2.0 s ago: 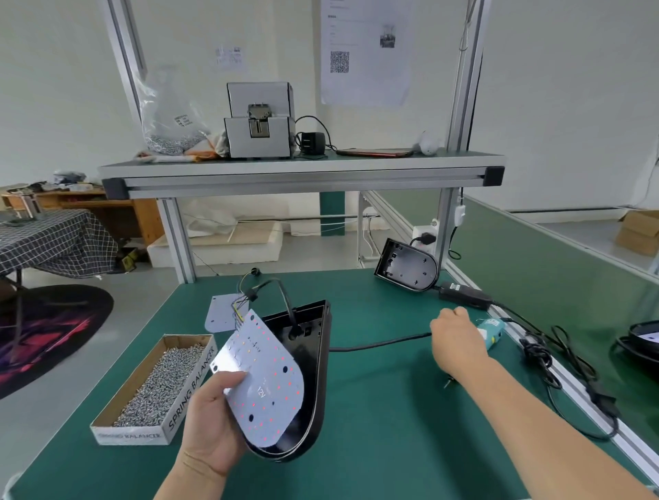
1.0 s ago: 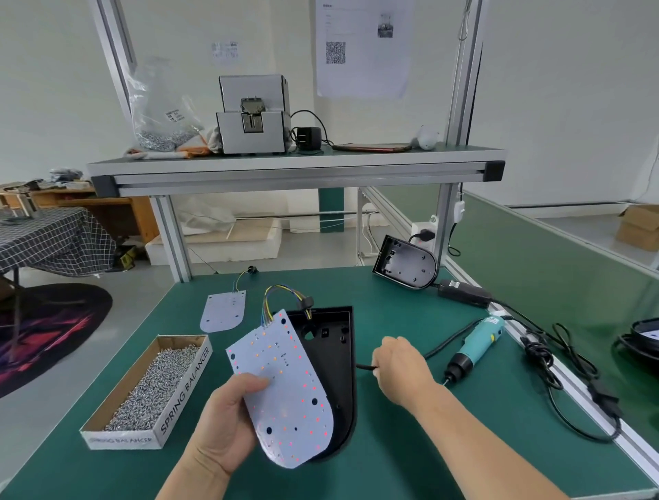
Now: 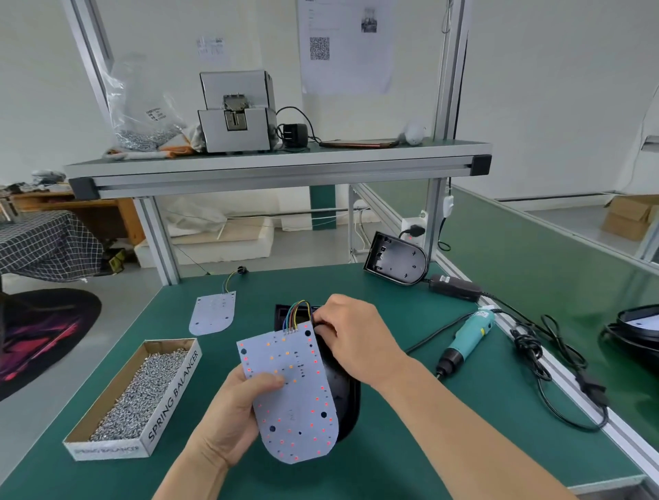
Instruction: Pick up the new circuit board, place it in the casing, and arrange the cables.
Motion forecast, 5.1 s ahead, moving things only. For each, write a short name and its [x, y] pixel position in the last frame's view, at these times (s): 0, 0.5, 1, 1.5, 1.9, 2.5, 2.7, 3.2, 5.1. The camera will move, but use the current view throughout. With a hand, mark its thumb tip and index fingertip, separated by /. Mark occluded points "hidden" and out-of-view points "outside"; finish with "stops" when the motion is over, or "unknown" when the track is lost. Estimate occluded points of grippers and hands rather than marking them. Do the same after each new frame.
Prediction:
white LED circuit board: [290, 392] [304, 399] [319, 413] [320, 411] [325, 412] [322, 412] stops
black plastic casing: [329, 376] [340, 369] [344, 374] [346, 374] [349, 375] [353, 376] [348, 375] [319, 383] [320, 415]
black cable with white connector: [427, 339] [389, 360] [397, 315] stops
left hand: [284, 381]/[295, 361] [303, 389]/[312, 366] [314, 400]/[326, 348] [313, 400]/[328, 353] [322, 398]/[337, 349] [322, 397]/[337, 352] [315, 397]/[326, 362] [312, 394]/[316, 365] [312, 381]/[297, 348]
right hand: [316, 322]/[314, 322] [327, 329]/[321, 310] [338, 329]/[345, 323] [340, 342]/[338, 330] [351, 334]/[349, 331] [346, 340]/[327, 322] [369, 323]/[352, 298] [346, 363]/[351, 372] [349, 370]/[336, 361]

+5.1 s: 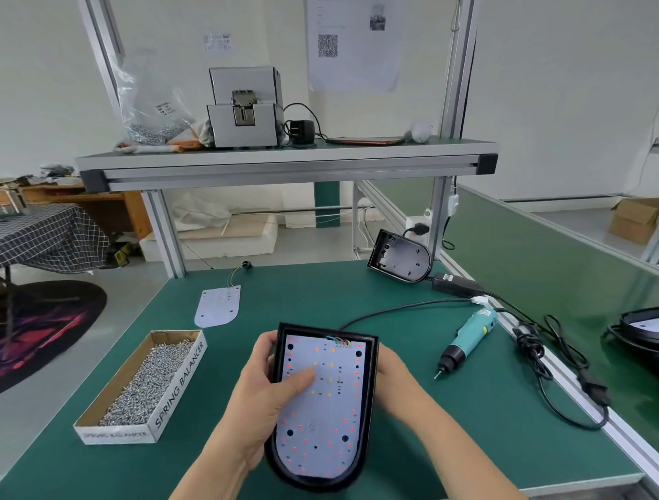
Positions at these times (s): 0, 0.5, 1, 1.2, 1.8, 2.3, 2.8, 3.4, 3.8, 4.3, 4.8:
white LED circuit board: [321, 404] [318, 397] [318, 392] [317, 386] hidden hidden hidden hidden hidden hidden hidden
black plastic casing: [322, 406] [320, 399] [319, 394] [319, 388] [313, 388] [295, 387] [294, 415] [299, 420] [300, 410] [295, 387] [299, 360]
black cable with white connector: [404, 307] [404, 307] [404, 307] [404, 307] [404, 307] [402, 313] [387, 326] [386, 332] [386, 329] [404, 323] [407, 337]
left hand: [315, 372]/[301, 341] [308, 353]/[308, 336] [308, 349]/[309, 335] [308, 352]/[304, 338] [303, 389]/[294, 373] [245, 400]/[273, 366] [228, 429]/[271, 374] [284, 354]/[295, 364] [285, 355]/[291, 367] [295, 341]/[299, 333] [310, 331]/[288, 292]
right hand: [351, 364]/[339, 354] [343, 351]/[341, 350] [342, 350]/[344, 352] [344, 350]/[342, 344] [360, 365]/[319, 331] [336, 344]/[335, 354] [299, 367]/[324, 389] [293, 347]/[306, 364] [295, 328]/[305, 347] [321, 303]/[326, 322] [308, 309]/[304, 319]

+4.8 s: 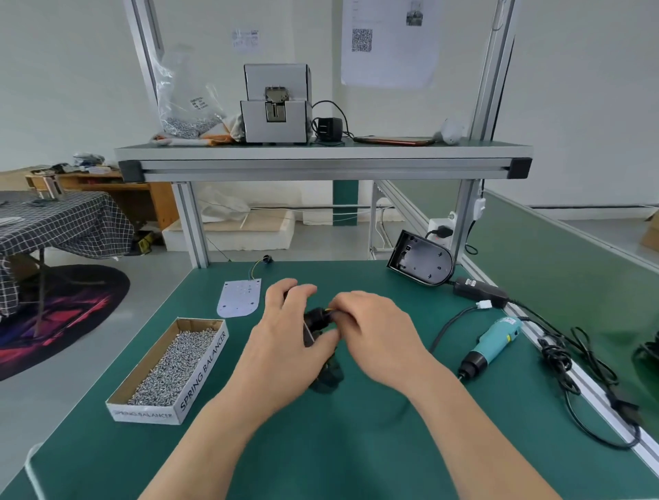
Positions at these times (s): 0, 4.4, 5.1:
black plastic casing: [323, 356] hidden [354, 375]
black cable with white connector: [437, 340] [448, 350] [459, 335]
right hand: [334, 306]/[329, 316] [345, 348]/[346, 324] [365, 377]/[347, 328]

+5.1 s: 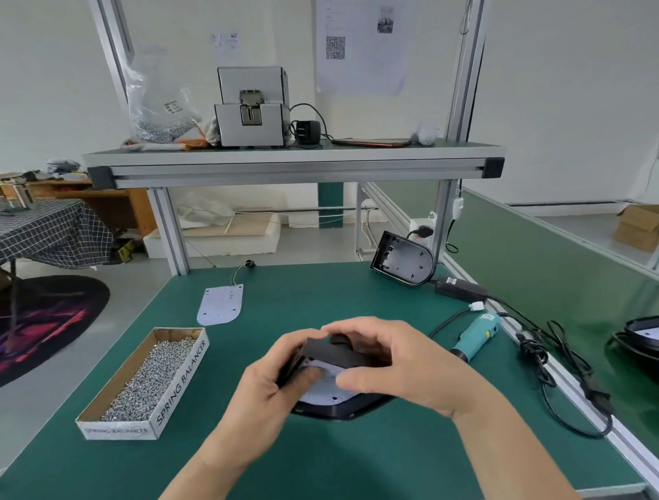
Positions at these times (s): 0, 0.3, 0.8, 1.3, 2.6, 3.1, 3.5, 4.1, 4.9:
black plastic casing: [332, 379] [332, 386] [325, 389] [321, 388] [330, 381] stops
left hand: [315, 368]/[326, 336] [314, 379]/[323, 350] [311, 378]/[314, 354] [308, 377]/[322, 362] [311, 344]/[305, 372] [164, 376]/[160, 360] [167, 363]/[155, 382] [167, 362]/[161, 376] [144, 359]/[145, 349]
right hand: [342, 381]/[324, 332] [329, 384]/[322, 346] [322, 372]/[314, 349] [305, 367]/[311, 354] [349, 377]/[352, 347] stops

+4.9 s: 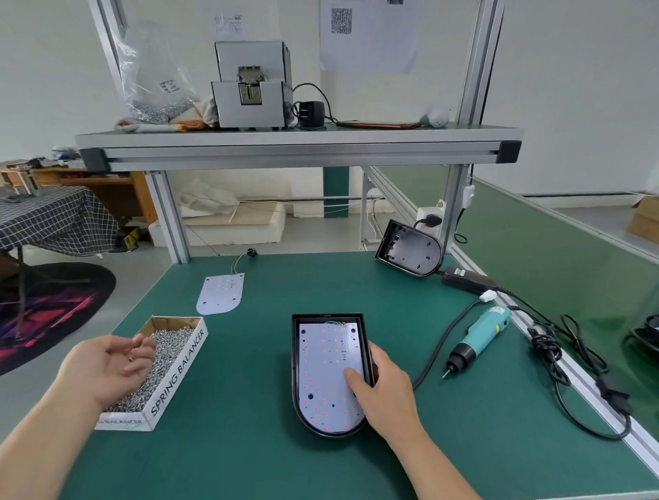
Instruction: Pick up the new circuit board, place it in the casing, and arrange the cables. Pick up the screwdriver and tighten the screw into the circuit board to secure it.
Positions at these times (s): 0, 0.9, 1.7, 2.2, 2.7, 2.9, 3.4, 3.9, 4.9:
teal electric screwdriver: [479, 337] [479, 337] [479, 337] [477, 338] [489, 325] [476, 318] [444, 276] [423, 273] [425, 276]
few small silver screws: [131, 358] hidden [329, 371] [332, 368] [337, 369] [345, 363] [364, 348] [359, 346] [357, 346]
left hand: [140, 348]/[141, 339] [236, 320]/[243, 321] [345, 350]/[354, 349] [350, 350]/[352, 349] [354, 351]/[354, 350] [357, 354]/[358, 353] stops
right hand: [351, 372]/[355, 340] [350, 373]/[353, 341] [360, 360]/[363, 345] [459, 317]/[515, 320] [469, 307]/[474, 312] [481, 281]/[453, 286] [422, 254]/[435, 264] [401, 255]/[410, 267] [405, 258]/[415, 269]

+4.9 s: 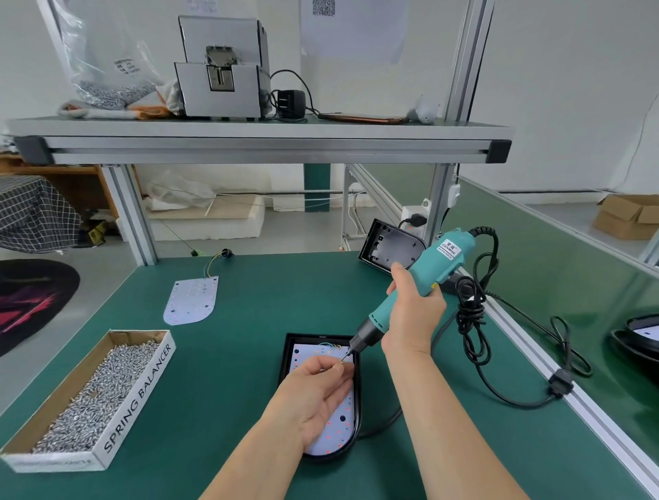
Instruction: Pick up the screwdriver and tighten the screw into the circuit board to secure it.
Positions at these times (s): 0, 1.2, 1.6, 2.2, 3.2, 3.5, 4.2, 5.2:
teal electric screwdriver: [415, 287] [415, 284] [406, 277] [415, 280] [396, 282] [394, 282] [385, 281] [427, 279]
left hand: [343, 372]/[344, 370] [349, 377]/[350, 372] [351, 374]/[355, 372] [354, 377]/[358, 372] [346, 362]/[339, 358] [345, 361]/[340, 353] [343, 361]/[334, 361] [342, 367]/[334, 368]
right hand: [394, 266]/[404, 278] [392, 265]/[403, 276] [378, 260]/[389, 272] [388, 263]/[394, 271] [372, 270]/[378, 283] [371, 273]/[378, 284] [361, 271]/[371, 289] [402, 256]/[409, 268]

